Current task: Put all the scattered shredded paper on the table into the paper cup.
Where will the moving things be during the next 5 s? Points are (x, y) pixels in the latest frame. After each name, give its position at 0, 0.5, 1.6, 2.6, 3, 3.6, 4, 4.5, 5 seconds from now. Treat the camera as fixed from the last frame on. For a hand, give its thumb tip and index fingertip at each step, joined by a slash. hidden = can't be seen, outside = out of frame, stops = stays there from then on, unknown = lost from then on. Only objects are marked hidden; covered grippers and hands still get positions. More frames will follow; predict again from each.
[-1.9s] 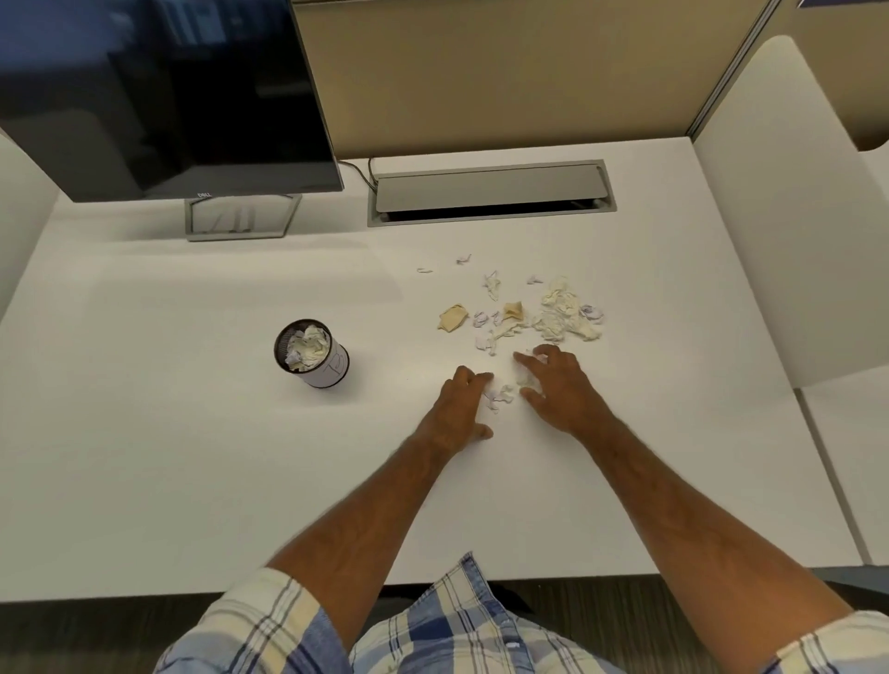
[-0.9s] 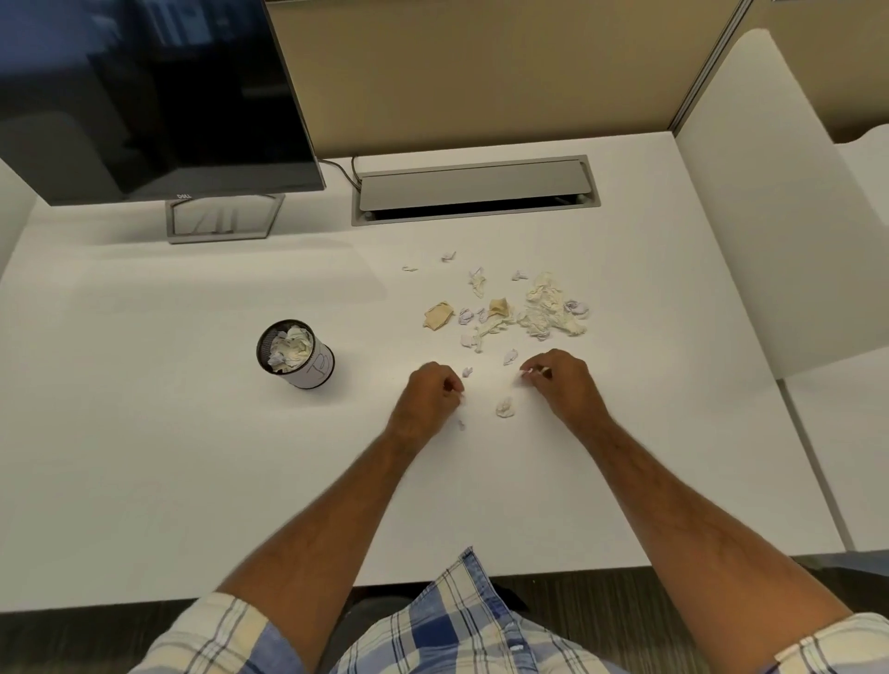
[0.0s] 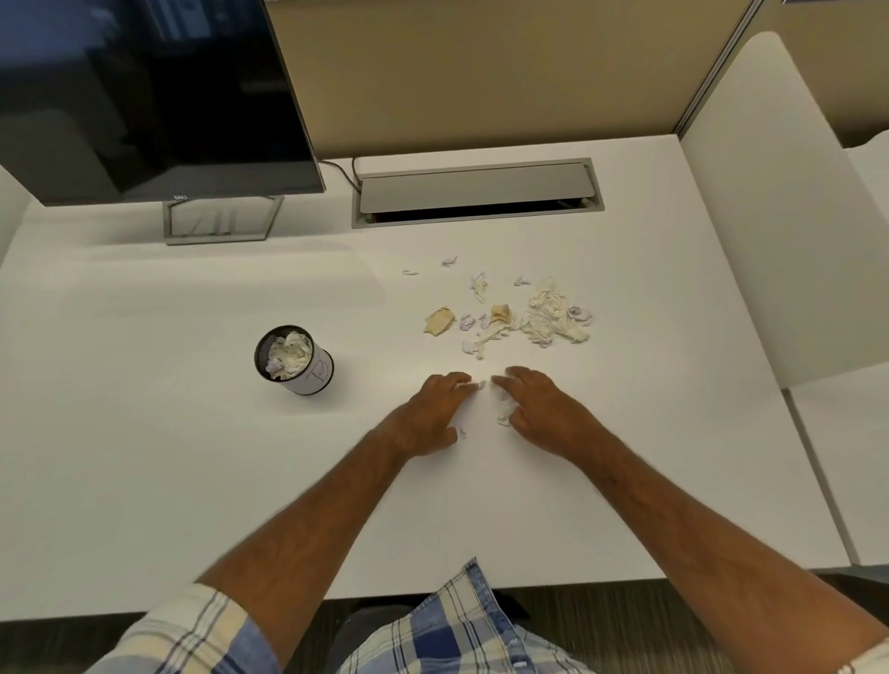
small bunch of white paper scraps: (506, 417) hidden (476, 406) (293, 337) (273, 336) hidden hidden hidden hidden
left hand: (458, 427)/(471, 378) (478, 411)/(486, 384) (420, 427)/(422, 426) (280, 356)/(283, 335) (247, 349)/(249, 325) (255, 337)/(252, 329) (256, 348)/(253, 342) (247, 354)/(244, 347) (247, 346)/(245, 339)
right hand: (520, 409)/(501, 375) (488, 423)/(483, 394) (482, 409)/(471, 405) (301, 340)/(291, 336) (277, 339)/(270, 327) (325, 326)/(321, 320) (335, 380)/(338, 365) (366, 366)/(365, 367) (293, 334)/(293, 336)

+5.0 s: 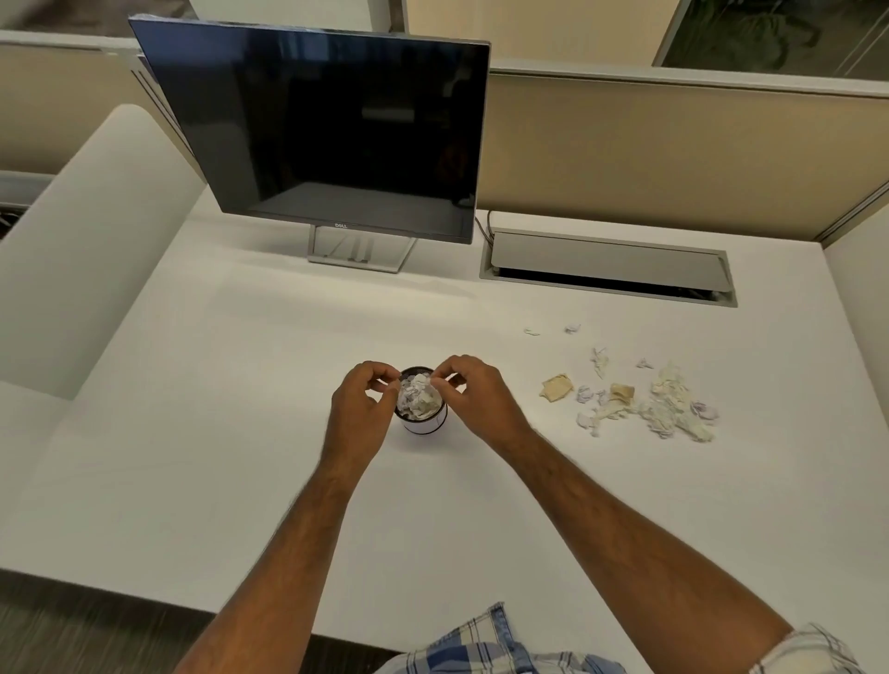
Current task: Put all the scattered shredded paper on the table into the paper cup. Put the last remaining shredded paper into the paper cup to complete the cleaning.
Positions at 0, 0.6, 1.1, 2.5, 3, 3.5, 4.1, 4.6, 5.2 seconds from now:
flat tan paper piece: (557, 388) (557, 388) (558, 386) hidden (471, 404) (421, 383) (405, 386) hidden hidden
crumpled tan and white paper strip: (620, 400) (618, 403) (616, 406) (613, 424) (568, 409) (493, 395) (417, 390) hidden hidden
left hand: (394, 385)/(397, 379) (497, 374)/(504, 370) (548, 410)/(554, 371) (535, 424)/(548, 427) (471, 407)/(490, 403) (422, 387)/(423, 370) (382, 404)/(391, 387) (381, 408)/(389, 390) (387, 410)/(392, 392)
right hand: (436, 381)/(436, 383) (585, 399)/(584, 399) (594, 422)/(615, 383) (607, 429)/(605, 425) (563, 417)/(560, 410) (490, 403)/(488, 397) (421, 389)/(418, 383) (410, 405)/(418, 414) (428, 389)/(417, 371)

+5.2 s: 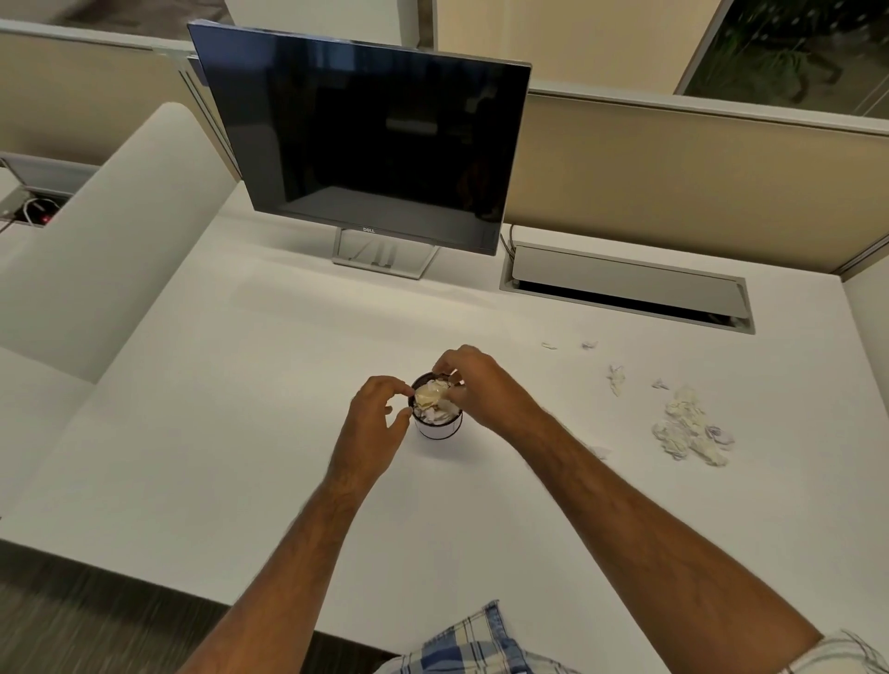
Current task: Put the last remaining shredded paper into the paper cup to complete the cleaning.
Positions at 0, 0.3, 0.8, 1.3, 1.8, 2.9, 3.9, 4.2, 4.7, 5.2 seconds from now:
bunch of cream paper shreds: (689, 443) (689, 443) (689, 443) (689, 443) (689, 443) (645, 451) (538, 414) (469, 392) (449, 392) (446, 389)
left hand: (407, 412)/(414, 394) (418, 412)/(418, 397) (454, 432)/(444, 398) (475, 436)/(446, 412) (480, 406)/(477, 391) (604, 455)/(602, 448) (479, 410)/(477, 412) (432, 397)/(432, 395) (431, 400)/(426, 408) (467, 421)/(449, 403)
right hand: (449, 393)/(439, 376) (436, 383)/(434, 376) (451, 375)/(438, 374) (521, 396)/(508, 391) (620, 442)/(610, 437) (663, 455)/(654, 446) (543, 416)/(537, 410) (477, 399)/(464, 388) (457, 397)/(442, 389) (456, 388)/(443, 382)

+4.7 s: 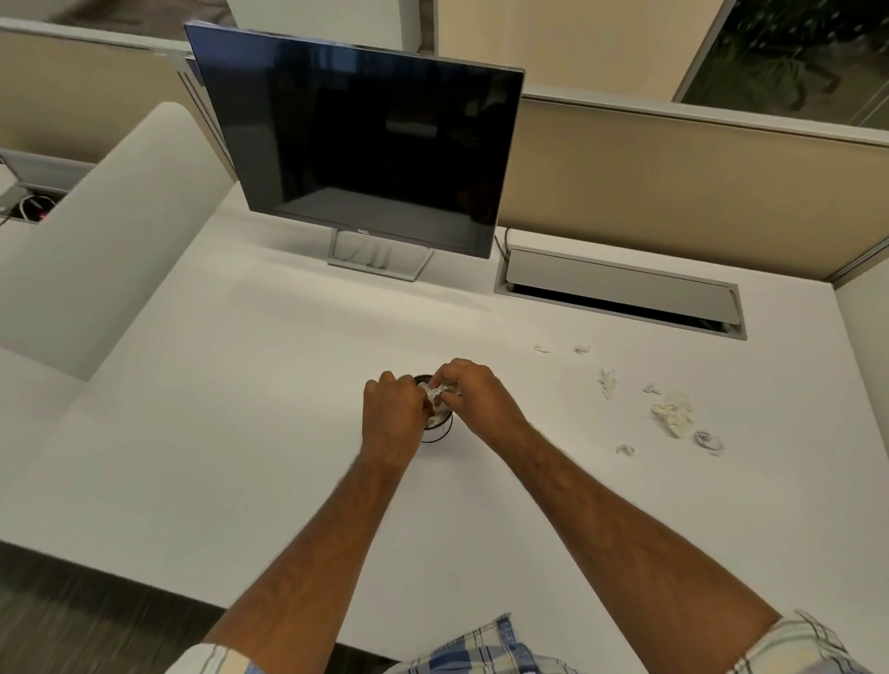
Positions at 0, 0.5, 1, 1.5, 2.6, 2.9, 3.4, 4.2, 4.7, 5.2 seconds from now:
bunch of cream paper shreds: (440, 395) (437, 392) (422, 396) hidden (429, 397) hidden hidden hidden hidden hidden
crumpled cream paper wad: (674, 413) (674, 413) (674, 413) (674, 413) (674, 413) (674, 413) (674, 413) (682, 415) (660, 394) (649, 401)
left hand: (422, 403)/(417, 410) (458, 423)/(440, 405) (429, 441)/(421, 419) (414, 432)/(408, 412) (432, 447)/(426, 414) (442, 423)/(429, 395) (546, 418)/(540, 389) (559, 371)/(538, 345) (620, 371)/(587, 345) (616, 387)/(614, 379)
right hand: (448, 399)/(433, 391) (447, 390)/(433, 385) (431, 393)/(421, 386) (415, 407)/(423, 420) (447, 397)/(437, 392) (499, 407)/(489, 401) (600, 432)/(593, 422) (669, 431)/(699, 410) (655, 410)/(673, 377) (657, 404)/(655, 403)

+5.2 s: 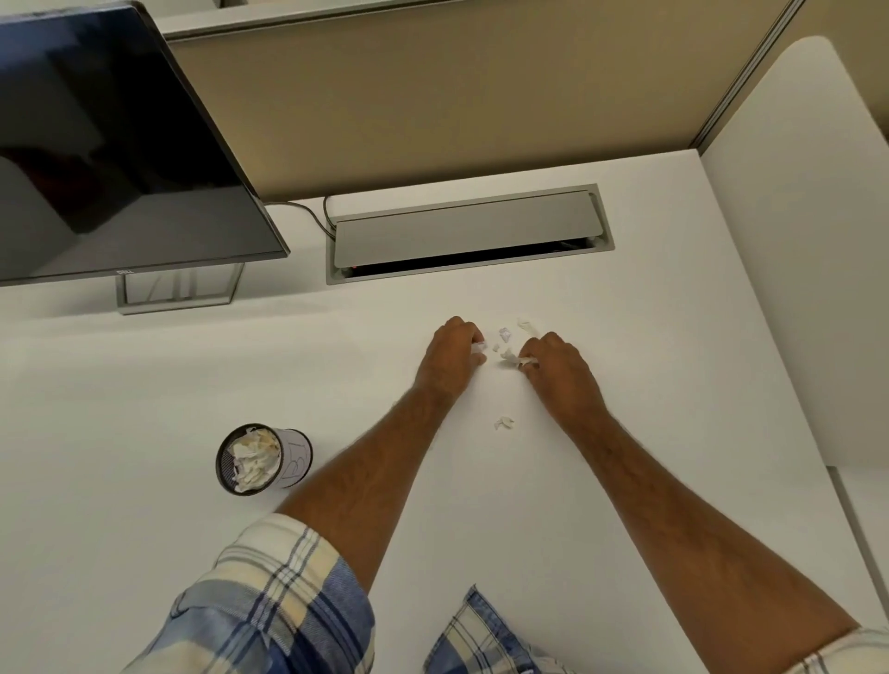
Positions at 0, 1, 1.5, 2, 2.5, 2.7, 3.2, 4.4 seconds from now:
crumpled cream paper wad: (520, 360) (443, 405) (297, 443) (228, 467) (238, 467) (241, 458) (256, 456) hidden
purple-white crumpled paper ball: (486, 422) (486, 422) (486, 422) (486, 422) (486, 422) (486, 422) (486, 422) (506, 414)
twisted white paper scrap: (481, 347) (285, 437) (235, 453) hidden hidden hidden hidden hidden
left hand: (480, 355)/(478, 346) (291, 440)/(292, 442) (246, 467)/(226, 435) (176, 475)/(176, 453) (212, 478)/(232, 466) (232, 490)/(262, 466) (238, 475)/(243, 483) (482, 423)/(484, 399)
right hand: (526, 361)/(527, 359) (437, 413)/(437, 412) (299, 455)/(298, 446) (249, 472)/(226, 452) (265, 462)/(259, 467) (279, 454)/(275, 468) (345, 451)/(315, 443) (509, 417)/(508, 409)

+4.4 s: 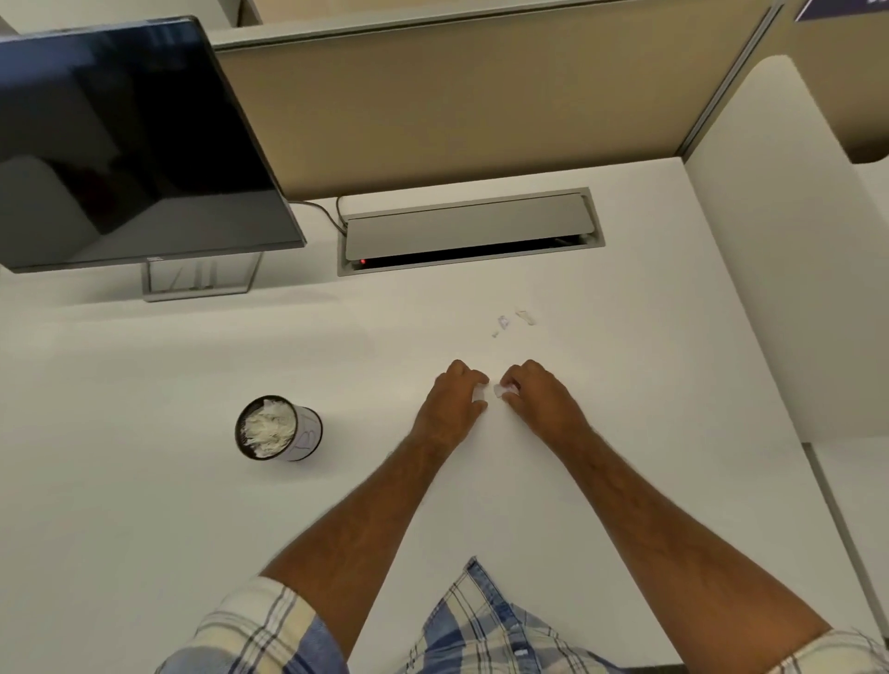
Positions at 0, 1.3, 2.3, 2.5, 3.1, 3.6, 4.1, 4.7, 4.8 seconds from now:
purple-white crumpled paper ball: (503, 391) (360, 385) (252, 429) hidden hidden hidden hidden hidden hidden
small cream paper strip: (525, 317) (525, 317) (525, 317) (525, 317) (525, 317) (527, 315) (492, 340) (441, 375) (417, 377)
left hand: (481, 400)/(483, 379) (294, 402)/(290, 400) (221, 429)/(225, 421) (228, 415)/(231, 407) (396, 348)/(410, 339) (485, 341)/(499, 313) (488, 334)/(490, 334) (407, 368)/(419, 365) (385, 368)/(393, 366)
right hand: (506, 395)/(505, 388) (359, 388)/(359, 387) (272, 421)/(257, 417) (309, 396)/(294, 394) (488, 353)/(477, 346) (530, 327)/(525, 304) (519, 335)/(509, 331) (444, 374)/(452, 371) (416, 378)/(426, 375)

